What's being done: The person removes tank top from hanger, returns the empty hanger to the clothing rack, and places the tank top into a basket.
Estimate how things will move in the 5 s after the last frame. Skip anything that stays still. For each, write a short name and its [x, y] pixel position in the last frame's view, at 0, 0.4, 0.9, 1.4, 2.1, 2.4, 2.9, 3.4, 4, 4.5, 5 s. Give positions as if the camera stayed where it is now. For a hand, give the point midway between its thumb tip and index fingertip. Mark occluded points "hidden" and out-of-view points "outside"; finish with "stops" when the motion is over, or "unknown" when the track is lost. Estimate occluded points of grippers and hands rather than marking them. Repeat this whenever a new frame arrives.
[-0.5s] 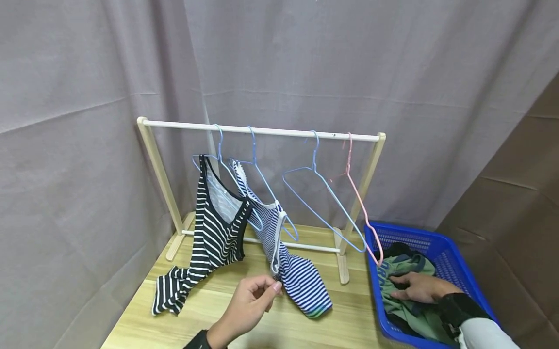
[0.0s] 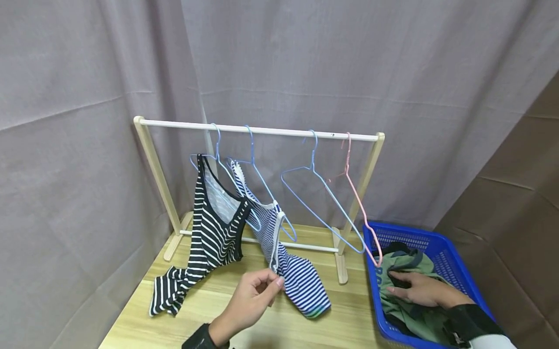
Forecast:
blue wire hanger: [258, 174] [258, 174] [258, 174] [258, 174] [258, 174] [258, 174] [258, 173] [260, 174] [260, 174] [264, 170] [271, 167]
left hand: [292, 285] [291, 284] [293, 287] [293, 281] [275, 200] [274, 181] [276, 180] [281, 182] [282, 182] [286, 179] [295, 177]
right hand: [396, 279] [385, 270] [326, 304] [319, 305] [324, 307] [324, 308] stops

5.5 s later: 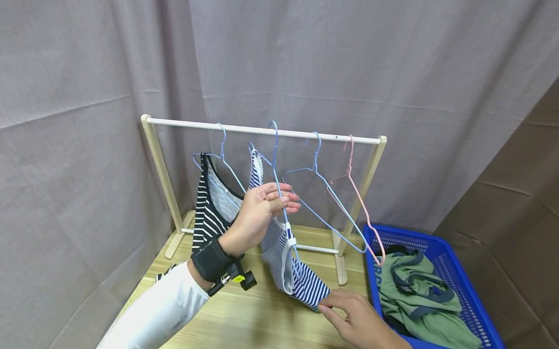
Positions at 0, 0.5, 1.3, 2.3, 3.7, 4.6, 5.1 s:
blue and white striped tank top: [282, 250] [281, 278] [280, 281] [281, 284] [282, 285] stops
blue wire hanger: [277, 179] [285, 221] [284, 225] [285, 222] [287, 221] [286, 217] [283, 214]
left hand: [301, 193] [308, 234] [306, 238] [310, 237] [312, 234] [309, 228] [306, 222]
right hand: [327, 307] [328, 306] [327, 292] [309, 271] [314, 275] [327, 296] [331, 307]

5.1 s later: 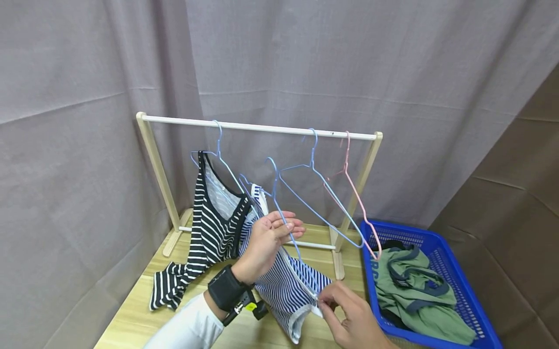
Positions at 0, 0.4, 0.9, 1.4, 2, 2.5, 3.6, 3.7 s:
blue and white striped tank top: [283, 281] [281, 283] [276, 291] [277, 294] [278, 294] [269, 245] stops
blue wire hanger: [280, 211] [282, 213] [290, 230] [292, 234] [293, 238] [297, 243] [306, 249] [306, 251]
left hand: [303, 219] [306, 222] [315, 241] [316, 247] [316, 252] [321, 261] [327, 274] [327, 276]
right hand: [328, 302] [327, 302] [316, 288] [314, 288] [312, 290] [306, 246] [297, 218] [297, 216]

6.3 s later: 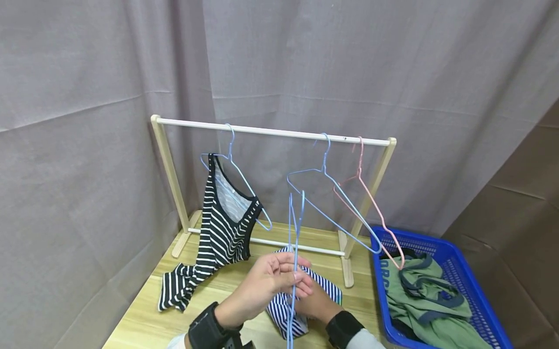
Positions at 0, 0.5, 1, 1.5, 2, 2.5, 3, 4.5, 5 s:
blue and white striped tank top: hidden hidden hidden [285, 292] [285, 291] [284, 292] [289, 296] [408, 243] [443, 212]
blue wire hanger: [296, 252] [298, 235] [295, 200] [296, 179] [291, 179] [291, 182] [302, 179] stops
left hand: [318, 271] [319, 250] [315, 210] [316, 186] [312, 185] [311, 190] [308, 197] [303, 286] [301, 289]

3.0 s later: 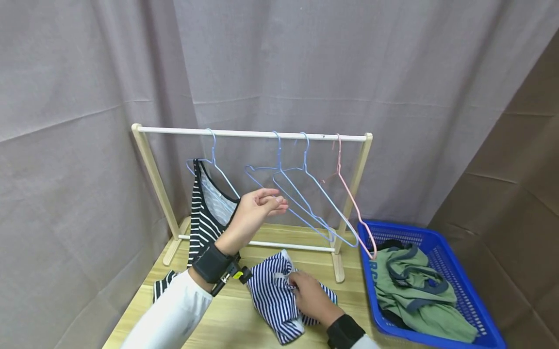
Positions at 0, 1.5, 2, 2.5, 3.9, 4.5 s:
blue and white striped tank top: [280, 295] [388, 234] [417, 202] [443, 199] [411, 269] [395, 272]
left hand: [290, 195] [290, 283] [288, 286] [285, 286] [277, 281] [276, 284]
right hand: [301, 286] [437, 200] [487, 154] [533, 127] [439, 235] [398, 267]

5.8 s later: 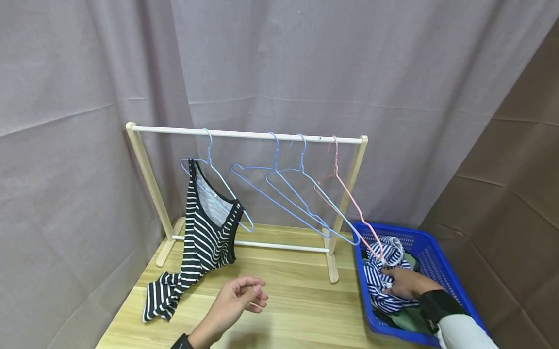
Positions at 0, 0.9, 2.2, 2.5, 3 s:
left hand: [275, 285] [273, 287] [237, 232] [222, 196] [241, 184]
right hand: [389, 280] [391, 270] [330, 278] [329, 282] [329, 287]

